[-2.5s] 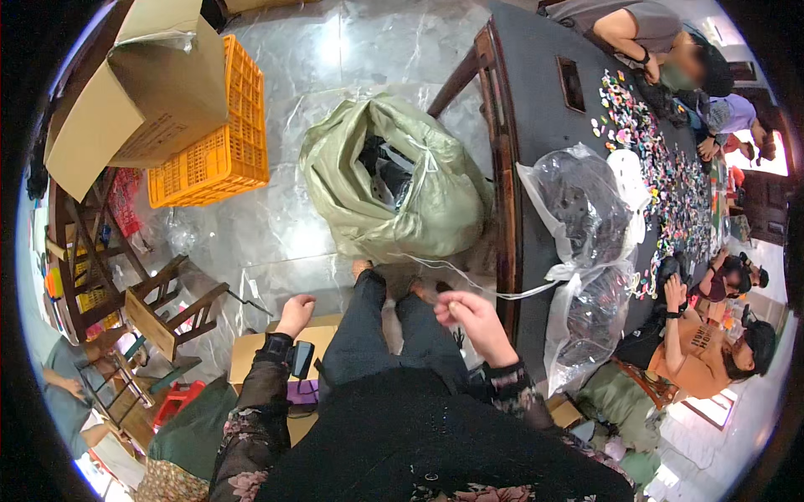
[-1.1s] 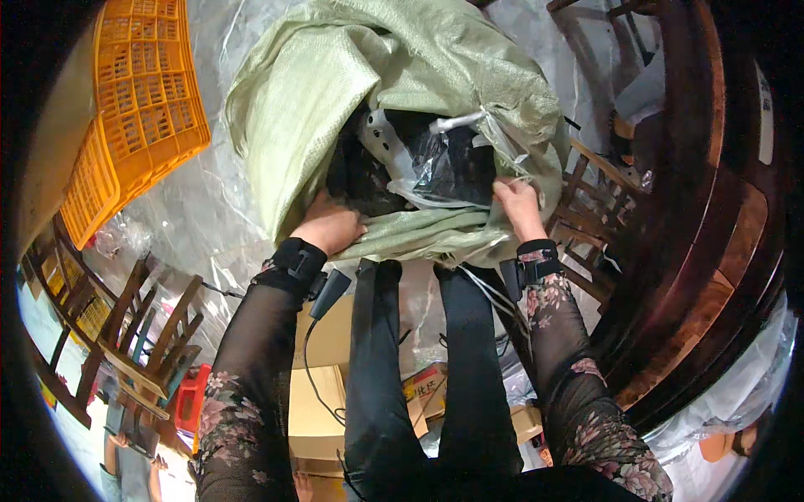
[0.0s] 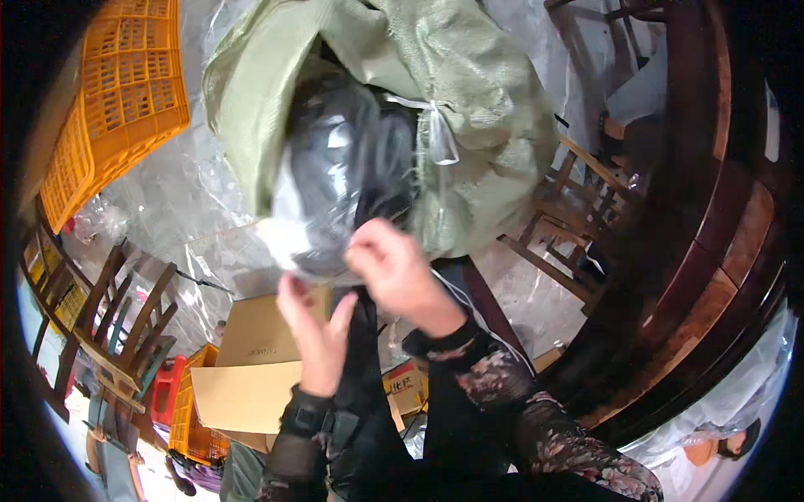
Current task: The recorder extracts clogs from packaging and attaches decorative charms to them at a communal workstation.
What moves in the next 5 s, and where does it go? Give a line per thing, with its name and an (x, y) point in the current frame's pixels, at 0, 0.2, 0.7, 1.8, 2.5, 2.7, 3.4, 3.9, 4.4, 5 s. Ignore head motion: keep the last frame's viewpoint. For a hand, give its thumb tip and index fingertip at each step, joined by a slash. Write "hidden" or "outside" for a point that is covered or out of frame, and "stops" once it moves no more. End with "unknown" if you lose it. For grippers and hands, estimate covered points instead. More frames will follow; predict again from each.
green woven sack: (392, 115) (392, 115) (392, 115) (392, 115) (392, 115) (392, 115) (400, 128) stops
black clogs in plastic bag: (342, 173) (306, 235) (306, 283) (322, 262) (280, 324) (280, 322) (329, 337) (338, 323) (324, 322) (325, 337)
white clogs in plastic bag: (377, 123) (377, 123) (375, 121) (393, 138) (330, 244) (333, 242) (304, 250) (313, 240) (303, 241) (301, 245)
left hand: (355, 286)/(311, 265) (293, 342)/(264, 321) (279, 361)/(272, 360) (342, 343)/(312, 322) (338, 357)/(302, 320) (324, 343)/(307, 324) (301, 340)/(290, 333) stops
right hand: (363, 241)/(364, 239) (295, 346)/(303, 340) (385, 165)/(383, 156) (418, 163)/(422, 159) (329, 343)/(322, 336) (327, 336)/(326, 329) (499, 206)/(503, 203) (467, 183)/(460, 166) (510, 193)/(529, 187) (495, 218)/(493, 207)

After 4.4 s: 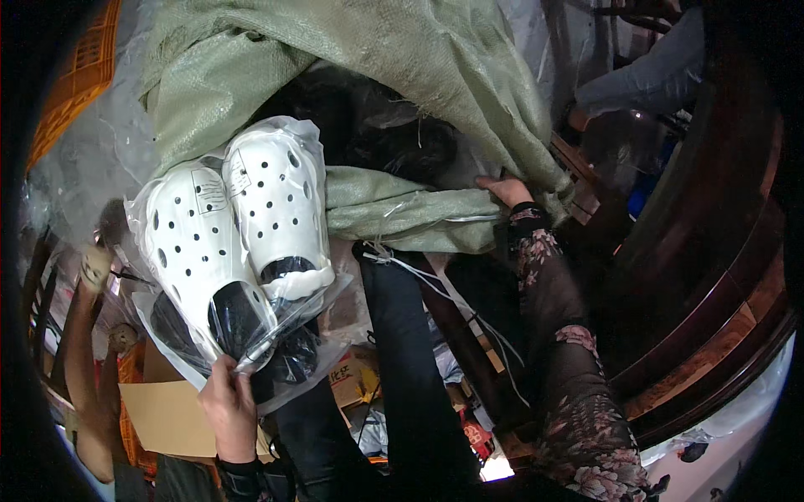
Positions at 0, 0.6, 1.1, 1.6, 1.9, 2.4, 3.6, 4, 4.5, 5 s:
green woven sack: (358, 100) (365, 97) (395, 30) stops
black clogs in plastic bag: (276, 354) (280, 363) (303, 371) (303, 412) (343, 440) (388, 482) (338, 492) (330, 474) (342, 427) hidden
white clogs in plastic bag: (239, 238) (240, 237) (211, 263) (217, 280) (285, 336) (424, 469) outside (258, 501) (291, 415) (328, 402)
black clogs in plastic bag: hidden (422, 183) (356, 210) (418, 366) (520, 431) (547, 454) (532, 472) (528, 493) (535, 475) (535, 463)
left hand: (241, 372)/(230, 364) (241, 368)/(229, 357) (257, 360)/(238, 353) (263, 389)/(250, 381) (295, 431)/(279, 427) (358, 494)/(336, 492) outside (265, 499)/(233, 489) (254, 455)/(233, 427) (278, 446)/(257, 416)
right hand: (475, 180)/(491, 175) (464, 209)/(463, 196) (402, 320)/(394, 318) (423, 432)/(423, 438) (482, 462)/(483, 465) (526, 464)/(526, 466) (532, 469)/(531, 468) (531, 479)/(527, 479) (532, 469)/(529, 467) (522, 464)/(520, 462)

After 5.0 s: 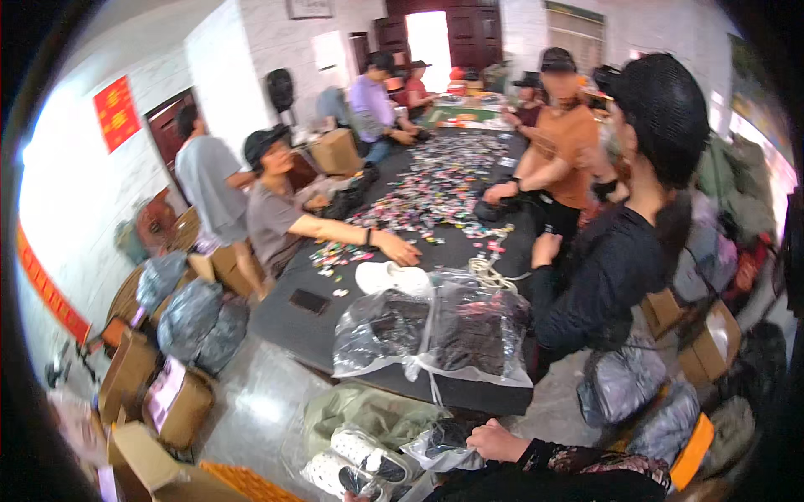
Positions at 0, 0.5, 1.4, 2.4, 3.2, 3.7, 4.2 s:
white clogs in plastic bag: (358, 467) (371, 454) hidden hidden hidden hidden hidden
black clogs in plastic bag: (446, 442) (522, 443) (620, 409) (662, 355) (662, 317) (641, 264) (628, 245)
left hand: (366, 493)/(361, 491) (367, 476)/(363, 477) (484, 420)/(475, 417) (537, 344)/(532, 335) (559, 316)/(551, 306) (531, 274)/(523, 262) (506, 195)/(503, 177)
right hand: (480, 446)/(477, 447) (555, 447)/(551, 445) (633, 418)/(632, 418) (675, 362)/(675, 363) (672, 321)/(670, 322) (652, 268)/(651, 269) (635, 243)/(634, 244)

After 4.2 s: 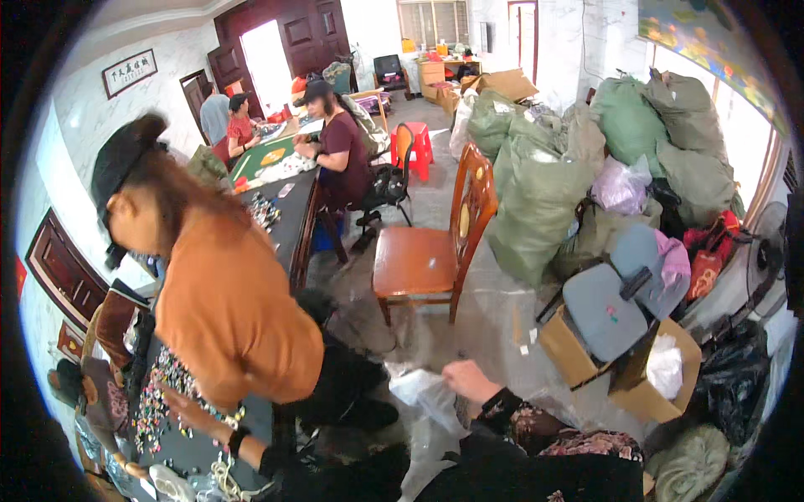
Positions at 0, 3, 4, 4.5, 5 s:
white clogs in plastic bag: hidden hidden (363, 276) (333, 277) hidden
black clogs in plastic bag: (425, 392) (275, 183) (224, 236) stops
left hand: (178, 419)/(161, 400) (254, 338)/(253, 340) (385, 252)/(390, 253) (336, 277)/(339, 281) (275, 280)/(274, 286)
right hand: (441, 382)/(442, 379) (262, 154)/(261, 152) (240, 226)/(238, 228) (257, 219)/(250, 220) (257, 221)/(254, 223)

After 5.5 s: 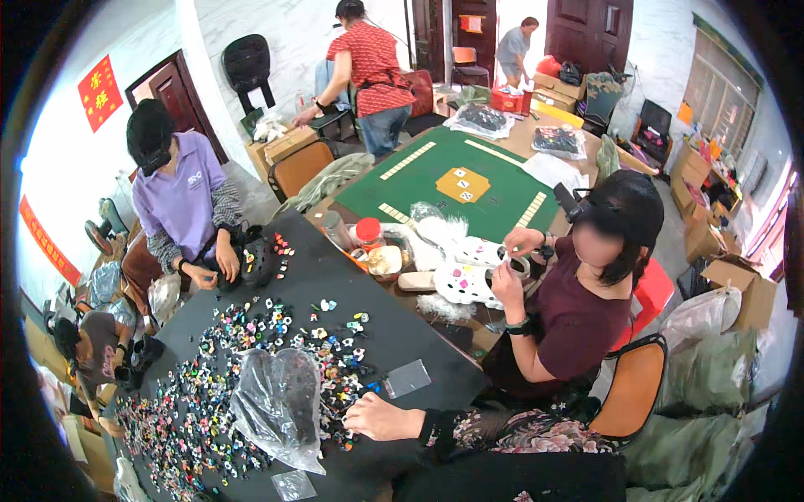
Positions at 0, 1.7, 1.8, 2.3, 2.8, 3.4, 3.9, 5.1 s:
white clogs in plastic bag: hidden outside outside (212, 463) (219, 491) (235, 467) (200, 422) (200, 422)
left hand: outside outside outside (195, 472)/(189, 471) outside outside outside outside
right hand: (356, 432)/(350, 428) (376, 416)/(367, 414) (381, 413)/(373, 411) (346, 450)/(338, 447) (303, 486)/(302, 475) (255, 452)/(254, 456) outside/(325, 500) (266, 493)/(251, 478)

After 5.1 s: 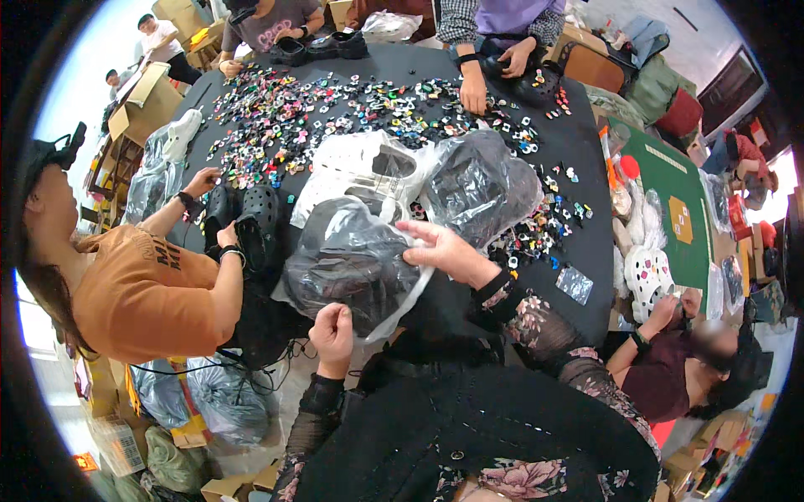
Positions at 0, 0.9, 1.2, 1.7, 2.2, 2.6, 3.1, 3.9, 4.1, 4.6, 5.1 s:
black clogs in plastic bag: (354, 266) (364, 246) (369, 238) (356, 212) (363, 211) (364, 210) (364, 211) (372, 221) stops
left hand: (345, 308)/(344, 306) (373, 312)/(377, 300) (368, 301)/(373, 291) (392, 280)/(387, 281) (423, 284)/(427, 295) (423, 280)/(427, 288) (424, 280)/(424, 290) (404, 308)/(401, 314) (384, 307)/(379, 313) (426, 264)/(413, 255) (429, 246)/(421, 244)
right hand: (406, 255)/(395, 226) (431, 298)/(433, 299) (432, 274)/(428, 280) (427, 242)/(422, 249) (430, 272)/(431, 274) (424, 286)/(428, 290) (433, 274)/(434, 280) (442, 237)/(441, 246) (436, 218)/(436, 228) (441, 218)/(441, 227) (445, 207)/(445, 215)

